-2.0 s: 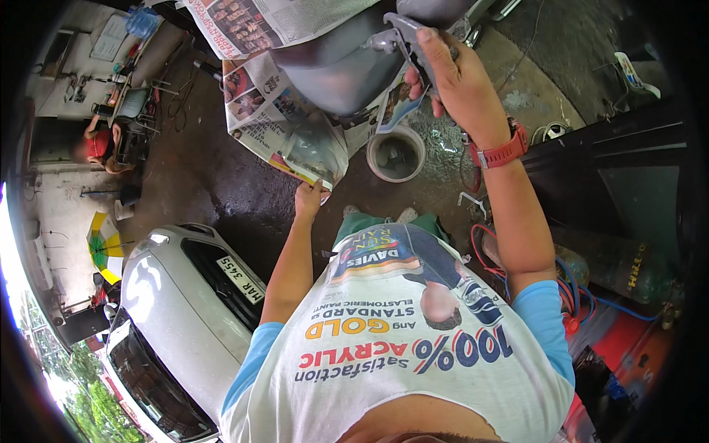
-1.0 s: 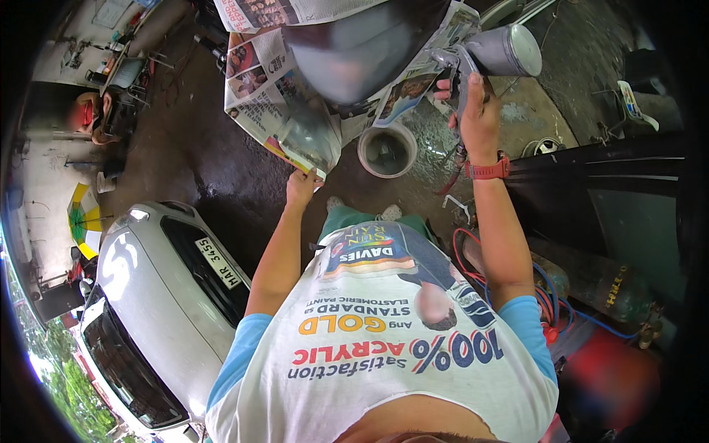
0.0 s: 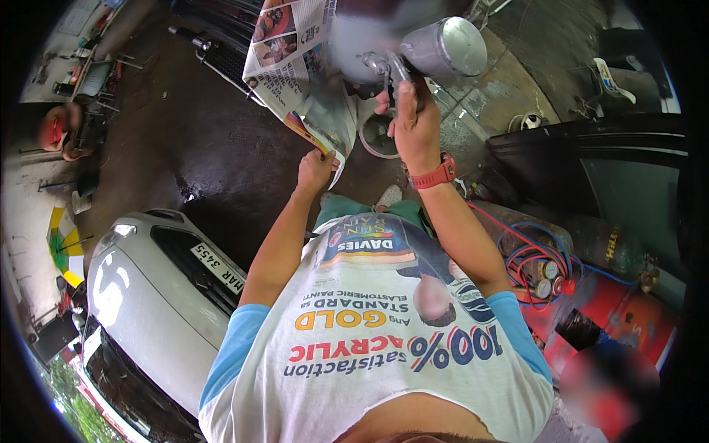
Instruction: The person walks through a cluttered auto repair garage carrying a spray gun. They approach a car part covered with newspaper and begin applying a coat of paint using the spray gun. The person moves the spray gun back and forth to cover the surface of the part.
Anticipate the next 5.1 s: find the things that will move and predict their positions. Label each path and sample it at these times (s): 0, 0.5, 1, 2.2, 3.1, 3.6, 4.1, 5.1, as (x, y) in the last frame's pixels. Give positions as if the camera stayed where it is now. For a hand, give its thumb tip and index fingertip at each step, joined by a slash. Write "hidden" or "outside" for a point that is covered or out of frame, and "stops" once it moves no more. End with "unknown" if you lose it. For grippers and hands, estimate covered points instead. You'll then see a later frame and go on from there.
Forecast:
metal spray gun with paint cup: (408, 62) (496, 83) (461, 93) (436, 102) (429, 114) (397, 109) (400, 105) (454, 107)
right hand: (403, 85)/(394, 83) (500, 91)/(475, 91) (463, 110)/(443, 108) (430, 123)/(420, 122) (414, 134)/(416, 130) (381, 134)/(392, 125) (385, 126)/(393, 122) (449, 136)/(447, 127)

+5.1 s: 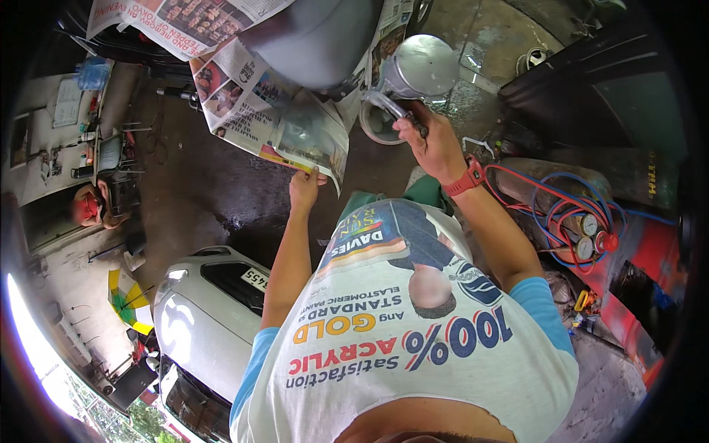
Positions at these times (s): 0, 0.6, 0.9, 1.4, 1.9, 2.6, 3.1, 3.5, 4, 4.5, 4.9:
metal spray gun with paint cup: (399, 84) (428, 28) (401, 49) (431, 5) (406, 24) (419, 45) (435, 22) (442, 14) (446, 25) (424, 107) (461, 168)
newspaper masking sheet: (275, 113) (269, 119) (268, 118) (267, 121) (266, 121) (266, 123) (267, 123) (267, 124) (265, 120) (270, 124) (334, 115)
left hand: (316, 168)/(318, 176) (316, 167)/(320, 174) (317, 166)/(321, 173) (316, 167)/(319, 173) (317, 167)/(321, 174) (318, 167)/(321, 173) (319, 165)/(323, 173) (318, 166)/(322, 173) (321, 164)/(325, 172) (317, 164)/(313, 173) (317, 184)/(299, 188)
right hand: (402, 118)/(402, 107) (430, 52)/(420, 53) (407, 75)/(396, 77) (443, 17)/(423, 30) (418, 41)/(401, 56) (427, 69)/(419, 73) (438, 39)/(429, 48) (447, 28)/(434, 37) (447, 43)/(438, 51) (427, 135)/(420, 120) (456, 191)/(456, 179)

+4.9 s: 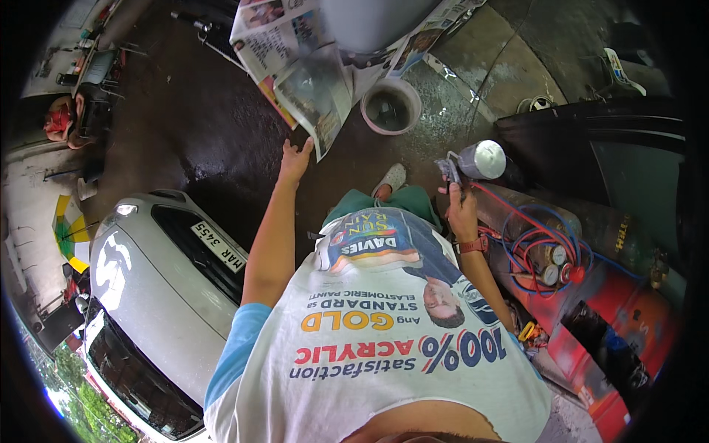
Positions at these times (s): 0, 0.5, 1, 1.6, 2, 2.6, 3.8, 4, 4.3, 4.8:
metal spray gun with paint cup: (461, 166) (428, 228) (417, 242) (409, 239) (383, 226) (412, 232) (432, 246) (430, 246) (432, 240) (432, 181)
left hand: (311, 138)/(287, 139) (303, 418)/(292, 416) (227, 414)/(220, 411) (234, 376)/(214, 367) (313, 252)/(310, 247) (344, 302)/(345, 301) (352, 301)/(352, 300) (353, 303)/(353, 301) (352, 303)/(352, 302) (307, 273)/(309, 273)
right hand: (451, 185)/(452, 176) (418, 244)/(421, 232) (408, 256)/(408, 246) (408, 252)/(401, 250) (376, 244)/(386, 225) (408, 252)/(413, 235) (425, 263)/(429, 248) (423, 263)/(427, 248) (425, 258)/(429, 243) (421, 196)/(411, 187)

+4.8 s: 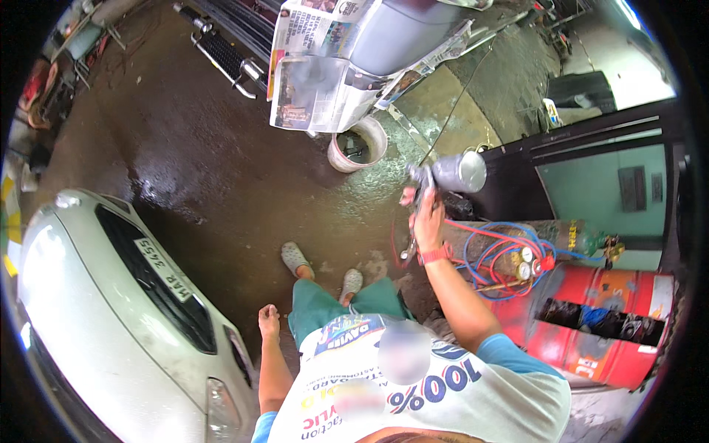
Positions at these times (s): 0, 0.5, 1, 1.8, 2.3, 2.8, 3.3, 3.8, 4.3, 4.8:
metal spray gun with paint cup: (435, 176) (412, 110) (388, 90) (389, 83) (363, 62) (358, 49) (390, 7) outside (331, 12) (423, 4)
newspaper masking sheet: (316, 71) (316, 71) (316, 71) (312, 54) (311, 54) (313, 49) (312, 49) (307, 49) (297, 44) (316, 44)
left hand: (272, 305)/(273, 306) (232, 285)/(233, 287) (252, 284)/(253, 286) (270, 116)/(253, 114) (280, 103)/(270, 103) (285, 103)/(277, 105) (287, 102)/(279, 106) (285, 105)/(277, 107) (282, 103)/(273, 105) (278, 105)/(270, 107)
right hand: (429, 187)/(412, 186) (397, 114)/(391, 114) (375, 95)/(371, 93) (370, 89)/(377, 84) (343, 63)/(353, 69) (333, 55)/(352, 60) (361, 12)/(382, 15) outside (304, 27)/(326, 34) outside/(399, 20)

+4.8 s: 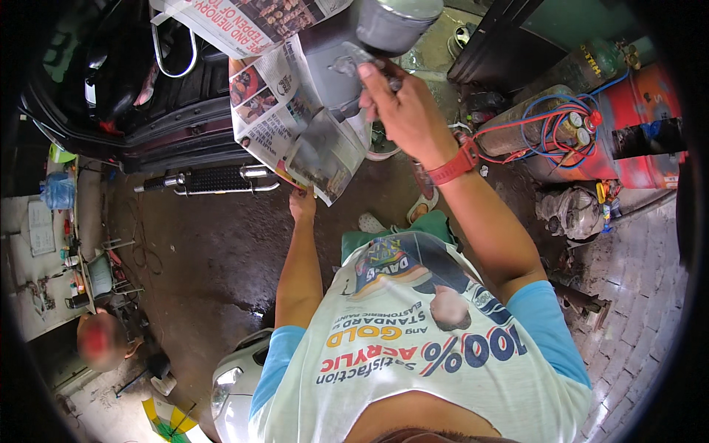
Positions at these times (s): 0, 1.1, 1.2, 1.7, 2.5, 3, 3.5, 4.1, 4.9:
metal spray gun with paint cup: (370, 51) (450, 1) outside outside outside (442, 4) outside outside (425, 37)
left hand: (311, 183)/(304, 188) (358, 246)/(349, 253) (369, 252)/(361, 259) (385, 252)/(378, 261) (384, 249)/(376, 258) (374, 254)/(367, 262) (372, 263)/(367, 269) (376, 255)/(368, 262) (369, 261)/(362, 266)
right hand: (361, 69)/(363, 83) (466, 5)/(450, 33) outside/(453, 27) outside outside (452, 7)/(437, 27) outside/(436, 17) outside/(432, 8) (437, 49)/(416, 60)

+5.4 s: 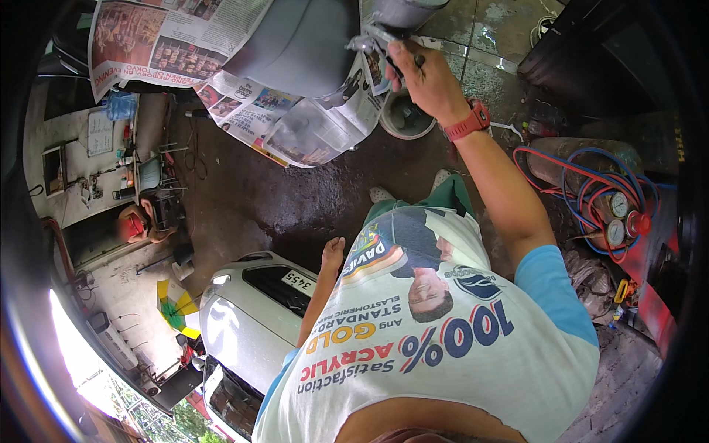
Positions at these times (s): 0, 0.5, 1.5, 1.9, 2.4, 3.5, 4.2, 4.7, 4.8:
metal spray gun with paint cup: (385, 33) (396, 25) (397, 66) (382, 102) (364, 118) (327, 128) (338, 132) (336, 123) (346, 122)
left hand: (344, 239)/(340, 239) (345, 231)/(339, 232) (345, 233)/(339, 233) (346, 237)/(341, 237) (342, 240)/(335, 239) (313, 227)/(310, 225) (316, 224)/(314, 222) (319, 228)/(318, 227) (320, 230)/(319, 229)
right hand: (390, 49)/(389, 67) (405, 27)/(400, 52) (394, 93)/(393, 89) (383, 126)/(383, 113) (358, 144)/(363, 131) (319, 147)/(329, 149) (329, 149)/(339, 151) (329, 141)/(341, 146) (337, 137)/(347, 140)

